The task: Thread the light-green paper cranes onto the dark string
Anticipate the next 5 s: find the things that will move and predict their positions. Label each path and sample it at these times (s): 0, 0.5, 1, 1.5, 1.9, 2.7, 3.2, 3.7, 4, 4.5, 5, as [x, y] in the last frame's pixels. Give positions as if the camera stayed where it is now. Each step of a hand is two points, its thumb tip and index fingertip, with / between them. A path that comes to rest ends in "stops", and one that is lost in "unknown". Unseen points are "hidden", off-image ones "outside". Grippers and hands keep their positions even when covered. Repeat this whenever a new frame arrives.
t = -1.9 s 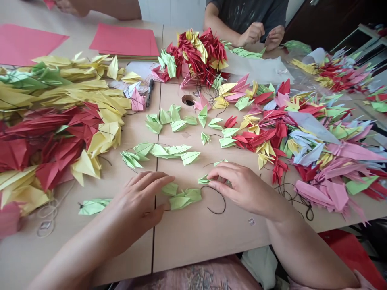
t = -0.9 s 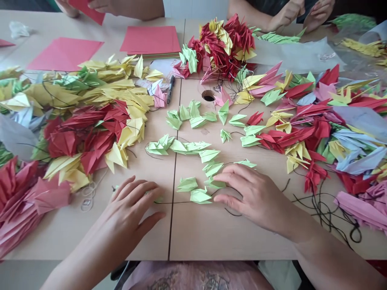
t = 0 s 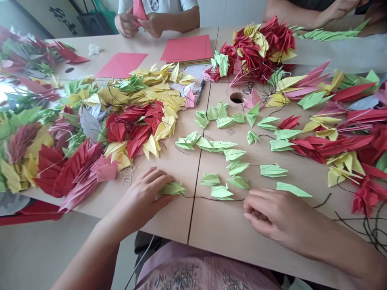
light-green paper cranes on a dark string: [168, 188] [223, 216] [227, 210] [223, 212] [225, 211] [232, 215] [231, 223] [186, 204] [172, 190] [182, 190] [184, 192]
left hand: [174, 191]/[176, 183] [221, 226]/[226, 202] [213, 231]/[216, 202] [215, 222]/[218, 202] [219, 210]/[217, 209] [227, 223]/[227, 211] [226, 229]/[233, 221] [177, 198]/[181, 197] [167, 185]/[169, 180] [180, 198]/[185, 185] [187, 198]/[193, 185]
right hand: [248, 208]/[252, 219] [225, 220]/[211, 194] [237, 213]/[227, 203] [240, 214]/[233, 207] [241, 229]/[225, 201] [237, 215]/[240, 220] [235, 249]/[228, 228] [249, 259]/[238, 246] [250, 242]/[248, 252] [253, 237]/[259, 252] [253, 238]/[264, 254]

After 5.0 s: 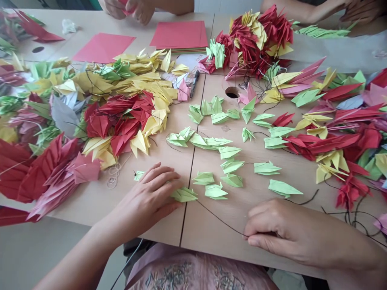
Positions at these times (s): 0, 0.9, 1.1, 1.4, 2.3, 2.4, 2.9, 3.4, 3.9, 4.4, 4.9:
light-green paper cranes on a dark string: [177, 193] [164, 190] [165, 189] [164, 190] [175, 195] [180, 199] [155, 183] [154, 181] [171, 191] [164, 190] [163, 188]
left hand: [180, 200]/[185, 185] [144, 186]/[147, 176] [149, 190]/[152, 173] [152, 188]/[159, 177] [191, 212]/[194, 188] [200, 211]/[204, 182] [223, 227]/[222, 195] [244, 208]/[236, 169] [171, 203]/[172, 178] [145, 193]/[147, 175] [141, 191]/[140, 182]
right hand: [247, 238]/[257, 253] [243, 229]/[262, 249] [243, 228]/[261, 248] [243, 229]/[259, 249] [243, 228]/[253, 242] [244, 227]/[252, 241] [244, 228]/[249, 239] [243, 227]/[245, 234] [244, 220]/[247, 226] [240, 218]/[254, 234] [239, 218]/[252, 233]

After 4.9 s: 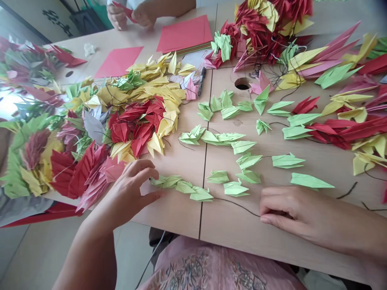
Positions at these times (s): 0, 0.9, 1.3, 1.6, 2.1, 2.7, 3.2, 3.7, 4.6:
light-green paper cranes on a dark string: [180, 184] [191, 191] [165, 182] [170, 182] [174, 181] [174, 181] [171, 179] [171, 180] [167, 183]
left hand: [160, 188]/[158, 179] [192, 208]/[189, 193] [219, 216]/[215, 187] [235, 214]/[230, 188] [264, 207]/[259, 181] [235, 204]/[235, 210] [233, 202]/[230, 207] [229, 201]/[227, 210] [232, 208]/[221, 206]
right hand: [258, 213]/[274, 229] [259, 213]/[270, 226] [259, 213]/[267, 224] [261, 214]/[264, 221] [261, 214]/[264, 220] [379, 213]/[354, 205] outside [348, 222]/[333, 209] [254, 163]/[241, 147]

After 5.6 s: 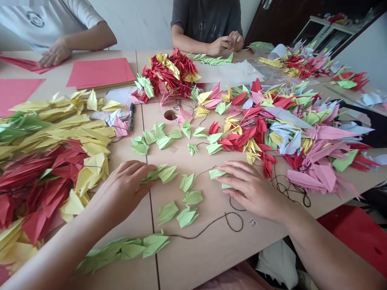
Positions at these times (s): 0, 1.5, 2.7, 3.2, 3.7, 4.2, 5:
light-green paper cranes on a dark string: [124, 249] [124, 249] [113, 252] [115, 255] [111, 261] [107, 267] [109, 266]
long thin metal needle: hidden hidden hidden [205, 283] [209, 250] [224, 268] [207, 257]
left hand: [155, 180]/[156, 168] [167, 252]/[172, 242] [177, 255]/[183, 256] [175, 257]/[185, 262] [169, 259]/[178, 268] [186, 254]/[192, 242] [184, 257]/[187, 274]
right hand: [226, 185]/[215, 179] [212, 172]/[204, 176] [198, 276]/[198, 285] [201, 275]/[201, 282] [213, 246]/[208, 252] [212, 264]/[209, 275] [209, 258]/[211, 263]

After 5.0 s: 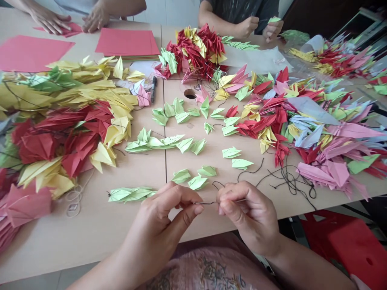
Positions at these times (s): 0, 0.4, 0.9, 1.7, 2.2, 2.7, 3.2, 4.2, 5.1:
light-green paper cranes on a dark string: [136, 194] [138, 193] [140, 192] [139, 192] [135, 193] [137, 192] [143, 190] [143, 191] [151, 190]
long thin metal needle: [219, 202] [218, 202] [222, 205] [215, 212] [218, 216] [220, 227] [188, 214] [222, 214] [257, 182]
left hand: [197, 202]/[200, 212] [192, 206]/[199, 211] [195, 204]/[196, 219] [190, 207]/[189, 222] [184, 206]/[189, 219] [192, 215]/[189, 232] [180, 208]/[186, 221] [197, 213]/[193, 220] [182, 213]/[183, 219]
right hand: [220, 203]/[223, 206] [220, 198]/[225, 206] [215, 209]/[218, 207] [209, 195]/[209, 203] [219, 190]/[226, 198] [211, 187]/[214, 194] [223, 199]/[221, 206] [215, 215]/[207, 215] [259, 177]/[260, 183]

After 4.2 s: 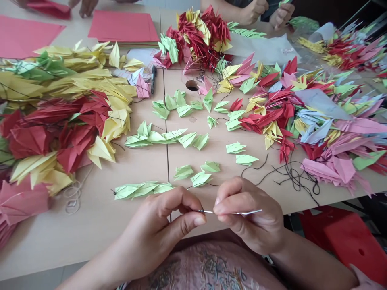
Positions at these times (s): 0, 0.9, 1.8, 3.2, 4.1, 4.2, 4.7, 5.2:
light-green paper cranes on a dark string: [145, 189] [150, 189] [171, 192] [163, 181] [170, 185] stops
long thin metal needle: [230, 213] [268, 179] [246, 182] [204, 161] [203, 163] stops
left hand: [202, 212]/[198, 218] [186, 211]/[187, 216] [183, 186]/[182, 177] [169, 154]/[182, 160] [168, 159]/[185, 162] [169, 158]/[185, 163] [173, 156]/[184, 166] [173, 159]/[186, 166]
right hand: [223, 214]/[215, 215] [271, 174]/[271, 181] [245, 191]/[241, 194] [222, 155]/[211, 155] [226, 155]/[213, 157] [227, 154]/[213, 156] [226, 155]/[212, 158] [226, 155]/[211, 161]

